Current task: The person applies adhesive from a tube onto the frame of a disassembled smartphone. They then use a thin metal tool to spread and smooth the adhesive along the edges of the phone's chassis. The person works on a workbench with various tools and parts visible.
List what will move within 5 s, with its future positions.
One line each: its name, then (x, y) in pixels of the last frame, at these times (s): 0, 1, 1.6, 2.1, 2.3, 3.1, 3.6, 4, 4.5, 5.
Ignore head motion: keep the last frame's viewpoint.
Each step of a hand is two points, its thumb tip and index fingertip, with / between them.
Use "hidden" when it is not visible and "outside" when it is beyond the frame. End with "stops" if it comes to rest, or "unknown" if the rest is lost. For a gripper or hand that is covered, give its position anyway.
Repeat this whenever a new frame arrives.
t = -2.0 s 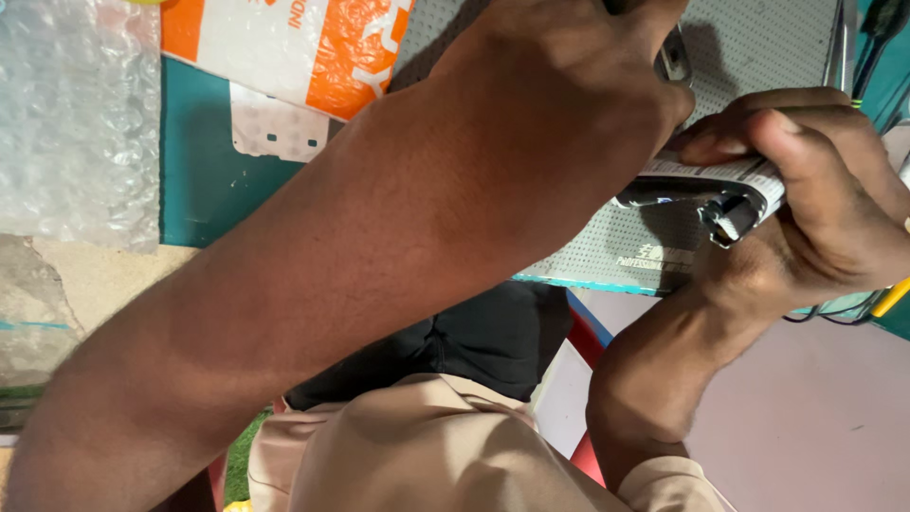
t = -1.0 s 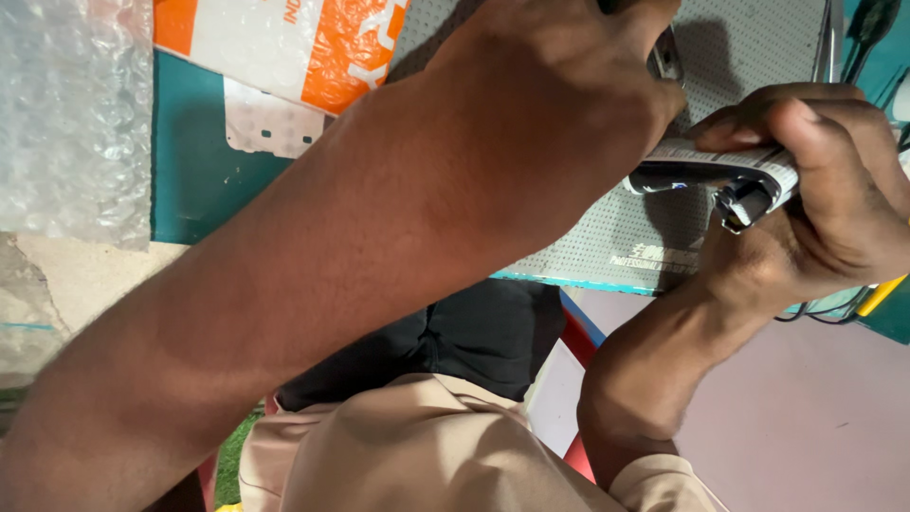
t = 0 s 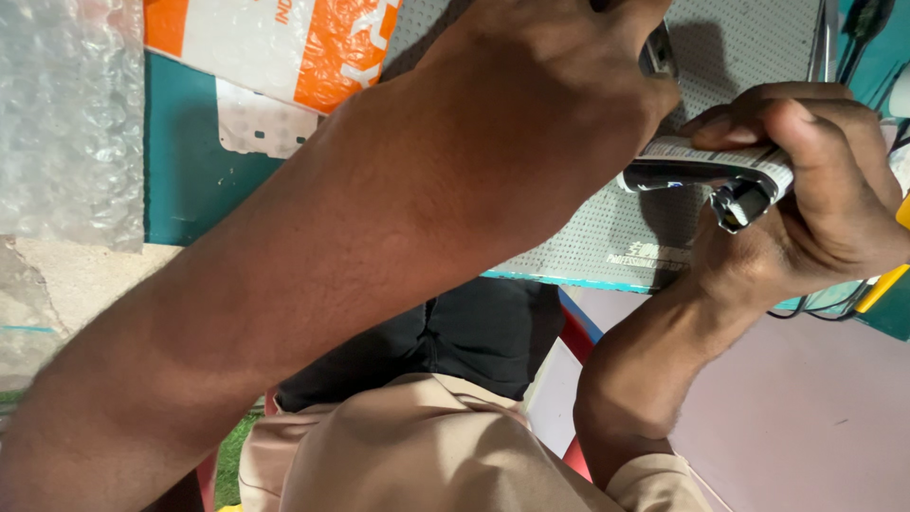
black and blue adhesive tube: (714, 168) (720, 165) (836, 207) (776, 269) (760, 275) (779, 217) (782, 159) (767, 143) (765, 138) (751, 158)
left hand: (586, 119)/(573, 123) (592, 137)/(604, 122) (531, 199)/(566, 147) (538, 239)/(607, 150) (533, 253)/(574, 158) (528, 315)/(618, 191) (507, 325)/(603, 192) (497, 304)/(608, 173) (490, 204)/(520, 108) outside
right hand: (718, 146)/(781, 97) (730, 127)/(792, 98) (835, 187)/(873, 185) (784, 264)/(853, 248) (770, 274)/(834, 253) (792, 219)/(871, 190) (795, 164)/(876, 127) (761, 149)/(843, 129) (742, 167)/(834, 137) (731, 162)/(837, 138)

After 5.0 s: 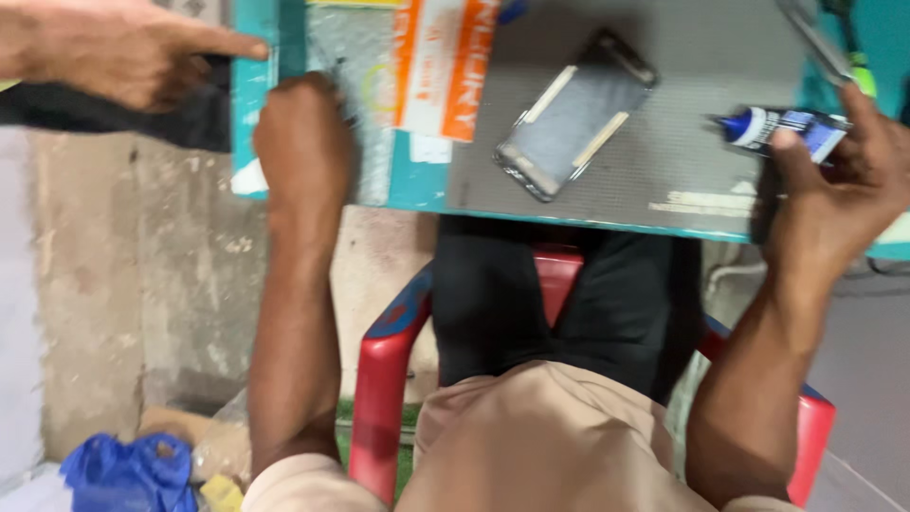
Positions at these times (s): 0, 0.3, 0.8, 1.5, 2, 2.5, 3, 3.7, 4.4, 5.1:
black and blue adhesive tube: (782, 131) (774, 136) (822, 142) (813, 146) (784, 166) outside (880, 216) (814, 115) (653, 102) (652, 99)
thin black strip with hooked end: (335, 81) (334, 69) hidden hidden (501, 117) (549, 101) stops
left hand: (326, 98)/(325, 101) (322, 92)/(320, 87) (513, 105)/(512, 96) (526, 139)/(518, 136) (509, 125)/(494, 121) (768, 109)/(803, 90) (540, 71)/(534, 48) (617, 202)/(543, 137) (607, 169)/(544, 119) (590, 175)/(536, 127)
right hand: (772, 141)/(842, 89) (771, 146)/(819, 129) (822, 132)/(867, 121) (821, 139)/(859, 118) (785, 162)/(821, 143) outside (886, 217)/(906, 210) (803, 111)/(843, 106) (638, 108)/(675, 76) (636, 104)/(674, 82)

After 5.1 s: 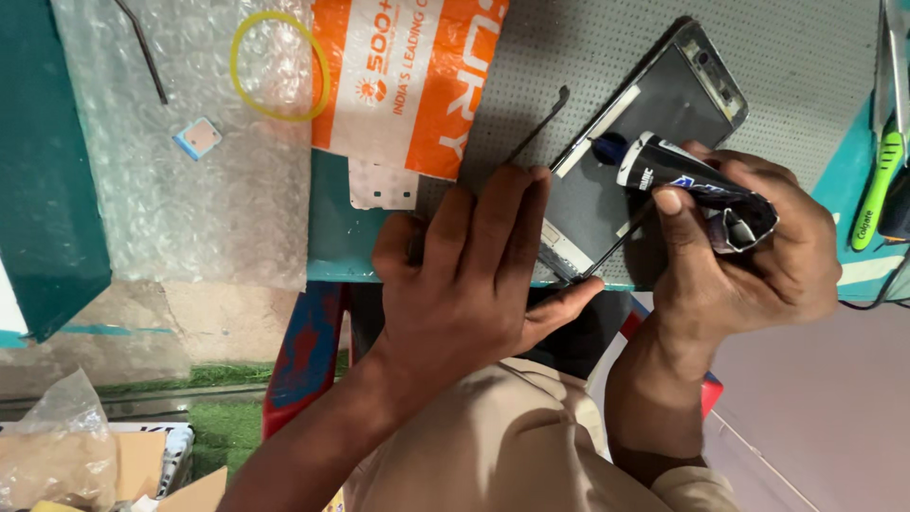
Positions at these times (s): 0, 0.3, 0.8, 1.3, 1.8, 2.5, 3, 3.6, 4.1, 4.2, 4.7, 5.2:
black and blue adhesive tube: (690, 185) (688, 185) (690, 179) (689, 178) (696, 172) (692, 173) (695, 173) (712, 161) (722, 149) (728, 148) (740, 137) (746, 131)
right hand: (662, 177)/(733, 181) (662, 179)/(729, 182) (661, 182)/(726, 181) (659, 174)/(726, 176) (668, 168)/(735, 173) (663, 172)/(729, 173) (664, 171)/(734, 163) (689, 158)/(744, 161) (701, 150)/(760, 152) (702, 147)/(761, 154) (715, 140)/(785, 139) (718, 133)/(790, 131)

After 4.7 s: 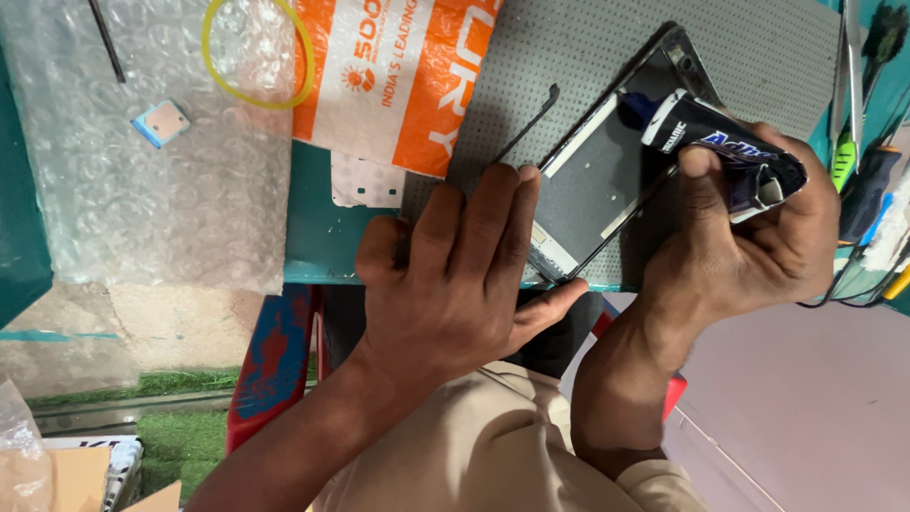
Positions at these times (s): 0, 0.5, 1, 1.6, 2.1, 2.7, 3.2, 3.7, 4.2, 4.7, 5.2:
black and blue adhesive tube: (719, 141) (724, 135) (719, 133) (712, 138) (703, 146) (693, 155) (676, 167) (824, 175) (825, 158) (826, 188) (836, 176)
thin bent black strip: (104, 30) (104, 30) (104, 30) (104, 30) (104, 30) (104, 30) (104, 30) (104, 30) (104, 30) (104, 30) outside
left hand: (573, 279)/(506, 180) (570, 278)/(507, 183) (575, 274)/(509, 172) (578, 273)/(510, 175) (578, 273)/(509, 172) (577, 274)/(509, 172) (577, 272)/(511, 171) (565, 269)/(499, 177) (602, 325)/(530, 210) (99, 70)/(44, 46) (120, 31)/(81, 8)
right hand: (695, 143)/(762, 143) (699, 136)/(767, 136) (695, 133)/(768, 128) (693, 135)/(761, 129) (687, 141)/(754, 136) (675, 151)/(747, 144) (649, 162)/(723, 153) (790, 188)/(844, 169) (819, 176)/(801, 160) (805, 158)/(818, 161) (809, 145)/(824, 183)

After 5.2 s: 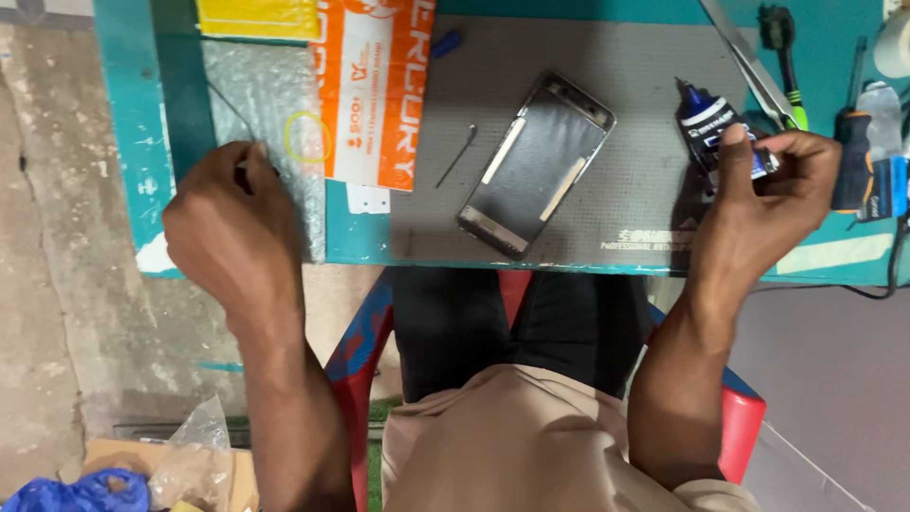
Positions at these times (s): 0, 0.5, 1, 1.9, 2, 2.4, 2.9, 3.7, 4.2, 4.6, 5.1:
thin bent black strip: (235, 111) (241, 107) (376, 169) (600, 272) (602, 270) (606, 269) (601, 271) (599, 268) (604, 261) (600, 251) (529, 186)
left hand: (258, 153)/(246, 148) (251, 167)/(250, 158) (463, 282)/(465, 275) (563, 314)/(558, 314) (562, 308)/(551, 314) (560, 306)/(547, 315) (563, 304)/(553, 310) (563, 296)/(556, 294) (566, 292)/(556, 281) (561, 287)/(556, 272) (498, 217)/(488, 223)
right hand: (733, 125)/(762, 152) (728, 134)/(770, 141) (725, 165)/(759, 161) (609, 279)/(606, 271) (610, 276)/(605, 268) (609, 274)/(598, 268) (606, 274)/(601, 273) (606, 267)/(598, 268) (600, 263)/(594, 259) (588, 262)/(588, 250) (592, 193)/(606, 172)

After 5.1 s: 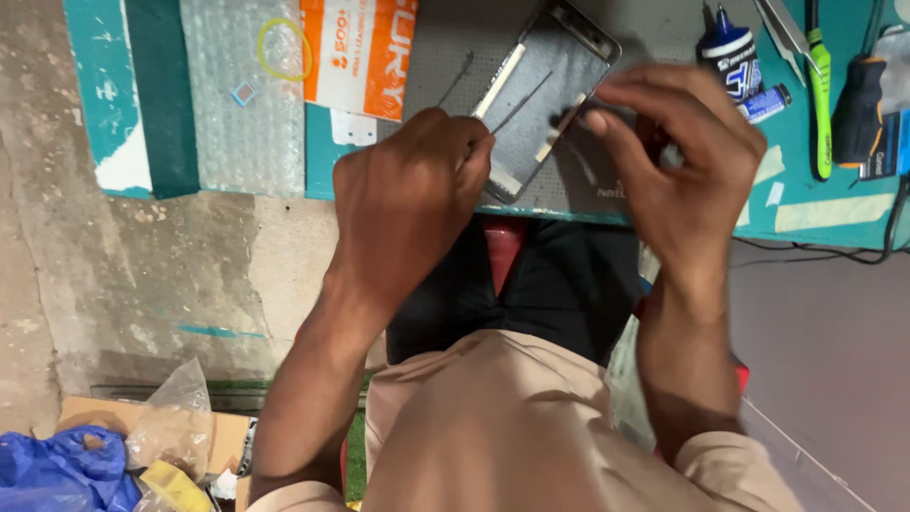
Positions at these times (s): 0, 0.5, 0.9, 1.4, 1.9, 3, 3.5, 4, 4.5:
black and blue adhesive tube: (737, 71) (737, 71) (737, 71) (730, 52) (708, 59) (756, 87) (744, 87) (707, 70) hidden
thin bent black strip: (522, 104) (542, 90) (512, 74) (415, 23) (382, 20) (380, 30) (397, 30) (493, 36) (502, 28)
left hand: (487, 139)/(476, 147) (507, 130)/(495, 140) (479, 125)/(470, 114) (402, 51)/(393, 51) (367, 50)/(360, 50) (367, 55)/(359, 61) (384, 64)/(374, 63) (469, 77)/(459, 84) (480, 67)/(469, 78)
right hand: (592, 116)/(608, 87) (608, 41)/(592, 7) (726, 94)/(767, 55) (707, 111)/(762, 65) (679, 95)/(760, 38) (749, 84)/(782, 73) (737, 87)/(781, 67) (697, 69)/(761, 36) outside

